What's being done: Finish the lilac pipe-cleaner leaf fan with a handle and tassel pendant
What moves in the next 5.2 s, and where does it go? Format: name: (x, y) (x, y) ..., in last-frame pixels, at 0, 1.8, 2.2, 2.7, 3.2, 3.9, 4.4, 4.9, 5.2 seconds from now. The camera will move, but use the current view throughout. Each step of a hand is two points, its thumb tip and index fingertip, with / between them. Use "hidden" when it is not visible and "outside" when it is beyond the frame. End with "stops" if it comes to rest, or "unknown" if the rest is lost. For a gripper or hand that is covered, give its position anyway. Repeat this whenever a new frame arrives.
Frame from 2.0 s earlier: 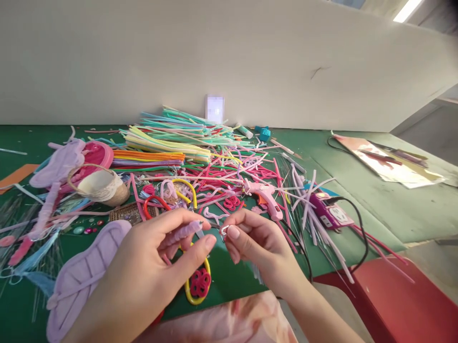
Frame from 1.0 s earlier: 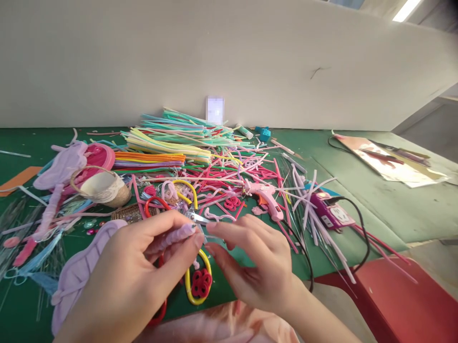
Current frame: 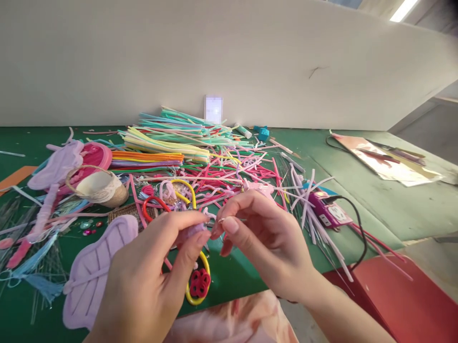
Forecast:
lilac pipe-cleaner leaf fan: (97, 274) hidden (97, 245) (83, 257) (86, 257) (87, 266) (89, 269) (90, 269) (94, 267)
light blue tassel pendant: hidden (217, 228) (219, 228) (215, 233) (233, 235) (246, 237) (246, 238) (242, 234) (223, 233)
right hand: (224, 226)/(221, 227) (223, 225)/(218, 233) (220, 233)/(217, 225) (211, 242)/(210, 235) (216, 246)/(213, 237) (219, 239)/(213, 235) (221, 233)/(212, 232) (217, 235)/(214, 236) (225, 225)/(230, 241)

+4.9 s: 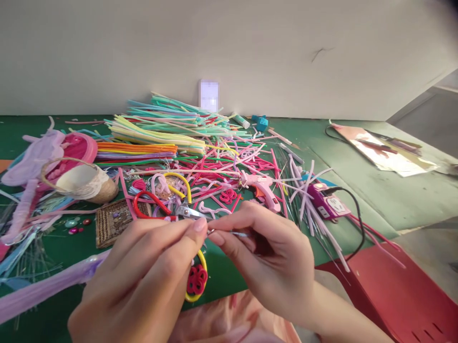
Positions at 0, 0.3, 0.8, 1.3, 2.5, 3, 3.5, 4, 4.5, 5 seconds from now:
lilac pipe-cleaner leaf fan: (47, 289) (50, 288) (51, 289) (55, 290) (60, 282) (48, 292) (47, 294) (48, 296) (45, 297) (42, 299)
light blue tassel pendant: (240, 234) (218, 234) (229, 251) (225, 253) (206, 222) (231, 227) (236, 234) (202, 229) (216, 252) (222, 264)
left hand: (178, 248)/(208, 236) (184, 243)/(212, 235) (192, 236)/(207, 230) (189, 241)/(211, 233) (191, 229)/(202, 225) (176, 242)/(193, 229) (175, 245)/(193, 232) (175, 246)/(196, 230) unknown
right hand: (210, 236)/(207, 237) (219, 225)/(225, 242) (217, 210)/(231, 241) (212, 217)/(233, 245) (195, 227)/(211, 235) (199, 234)/(200, 230) (201, 237)/(196, 225) (200, 236)/(196, 222) (201, 219)/(201, 225) (203, 221)/(218, 236)

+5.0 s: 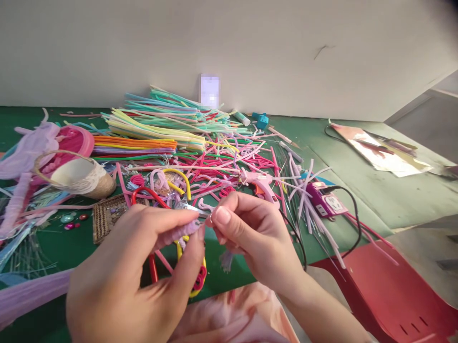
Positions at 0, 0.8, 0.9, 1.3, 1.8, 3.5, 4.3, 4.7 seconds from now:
lilac pipe-cleaner leaf fan: (39, 293) hidden hidden (19, 288) (90, 273) (98, 263) (90, 266) (88, 266)
light blue tassel pendant: (226, 259) (207, 243) (207, 244) (221, 215) (223, 215) (217, 217) (221, 235) (218, 223)
left hand: (191, 236)/(194, 221) (188, 242)/(190, 244) (188, 242)/(188, 248) (199, 220)/(206, 209) (200, 220)/(206, 206) (197, 227)/(212, 214) (200, 232)/(210, 217) (196, 228)/(206, 211)
right hand: (207, 216)/(221, 231) (213, 246)/(197, 246) (215, 244)/(199, 246) (229, 223)/(228, 230) (223, 220)/(234, 219) (221, 224)/(225, 223) (218, 225)/(211, 217) (221, 228)/(210, 202)

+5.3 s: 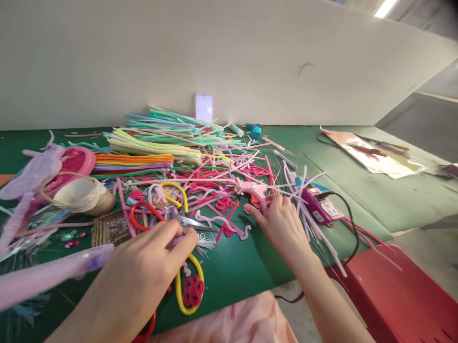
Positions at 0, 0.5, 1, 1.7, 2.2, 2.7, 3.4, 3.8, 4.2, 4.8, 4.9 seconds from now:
lilac pipe-cleaner leaf fan: (57, 272) outside (149, 68) (170, 134) (178, 126) (247, 97) hidden hidden hidden hidden hidden
light blue tassel pendant: (204, 240) (202, 240) (204, 249) (236, 289) (238, 286) (252, 262) (181, 173) (194, 185) (196, 183) (208, 185) (210, 187)
pink hot glue gun: (254, 191) (264, 187) (304, 147) (250, 168) (270, 155) (325, 135) (285, 123) (258, 136) (265, 136) stops
left hand: (159, 251)/(191, 241) (145, 197)/(163, 216) (214, 211)/(209, 229) (225, 255)/(215, 275) (229, 256)/(246, 262) (247, 193)/(235, 187) (182, 76)/(159, 78) (185, 82)/(164, 80) (202, 95)/(176, 94) (201, 90)/(182, 93) (204, 89)/(183, 93)
right hand: (246, 206)/(265, 202) (260, 197)/(267, 193) (242, 178)/(235, 179) (218, 206)/(214, 197) (223, 201)/(225, 191) (249, 158)/(256, 162) (247, 148)/(254, 148) (243, 161)/(261, 179) (251, 159)/(269, 183) stops

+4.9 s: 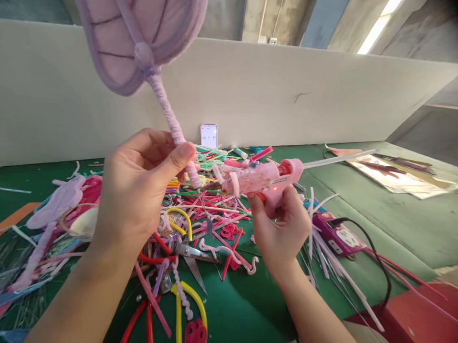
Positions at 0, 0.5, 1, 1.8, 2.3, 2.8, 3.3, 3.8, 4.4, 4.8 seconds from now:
lilac pipe-cleaner leaf fan: (140, 33) (138, 47) (145, 56) (148, 51) (147, 46) (146, 53) (155, 74) (156, 109) (91, 72) (64, 55)
light blue tassel pendant: (209, 229) (211, 222) (213, 220) (213, 224) (210, 224) (208, 225) (207, 227) (210, 226) (205, 219) (212, 207)
pink hot glue gun: (263, 178) (268, 179) (272, 178) (272, 179) (272, 179) (273, 179) (275, 179) (281, 174) (277, 172) (274, 172)
left hand: (203, 145)/(186, 147) (202, 146)/(185, 149) (197, 146)/(192, 149) (199, 148)/(198, 146) (197, 149)/(201, 148) (192, 147)/(201, 147) (189, 146)/(200, 146) (196, 146)/(201, 149) (194, 141)/(177, 150) (191, 146)/(167, 148)
right hand: (254, 193)/(272, 217) (258, 193)/(277, 219) (263, 193)/(281, 217) (263, 195)/(282, 219) (264, 194)/(282, 219) (263, 194)/(283, 219) (264, 195)/(283, 220) (262, 189)/(283, 211) (259, 185)/(280, 203) (258, 184)/(278, 202)

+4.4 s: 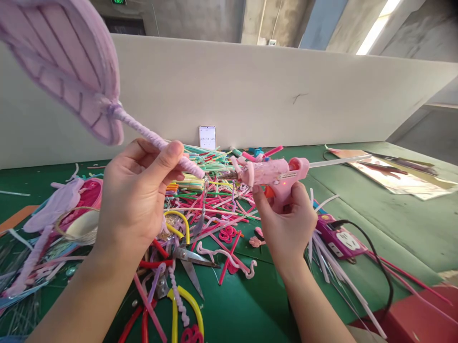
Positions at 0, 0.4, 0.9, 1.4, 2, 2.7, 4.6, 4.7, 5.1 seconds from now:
lilac pipe-cleaner leaf fan: (79, 76) (49, 59) (112, 38) (136, 62) (142, 70) (143, 74) (275, 122) (267, 125) (211, 196)
light blue tassel pendant: (199, 224) (206, 211) (196, 215) (190, 227) (192, 231) (193, 231) (117, 261) (110, 242) hidden
pink hot glue gun: (274, 174) (271, 174) (263, 177) (252, 186) (251, 187) (252, 187) (247, 216) (247, 216) hidden
left hand: (187, 144)/(171, 154) (185, 149)/(160, 151) (188, 154)/(171, 161) (189, 158)/(178, 167) (188, 160)/(179, 170) (189, 160)/(180, 170) (106, 290)/(162, 273) (111, 263)/(121, 261) unknown
right hand: (257, 187)/(278, 206) (256, 187)/(275, 205) (249, 191)/(266, 208) (247, 200)/(266, 224) (248, 201)/(265, 224) (248, 200)/(267, 224) (248, 157)/(216, 158) (248, 161)/(218, 158) (214, 202)/(201, 212)

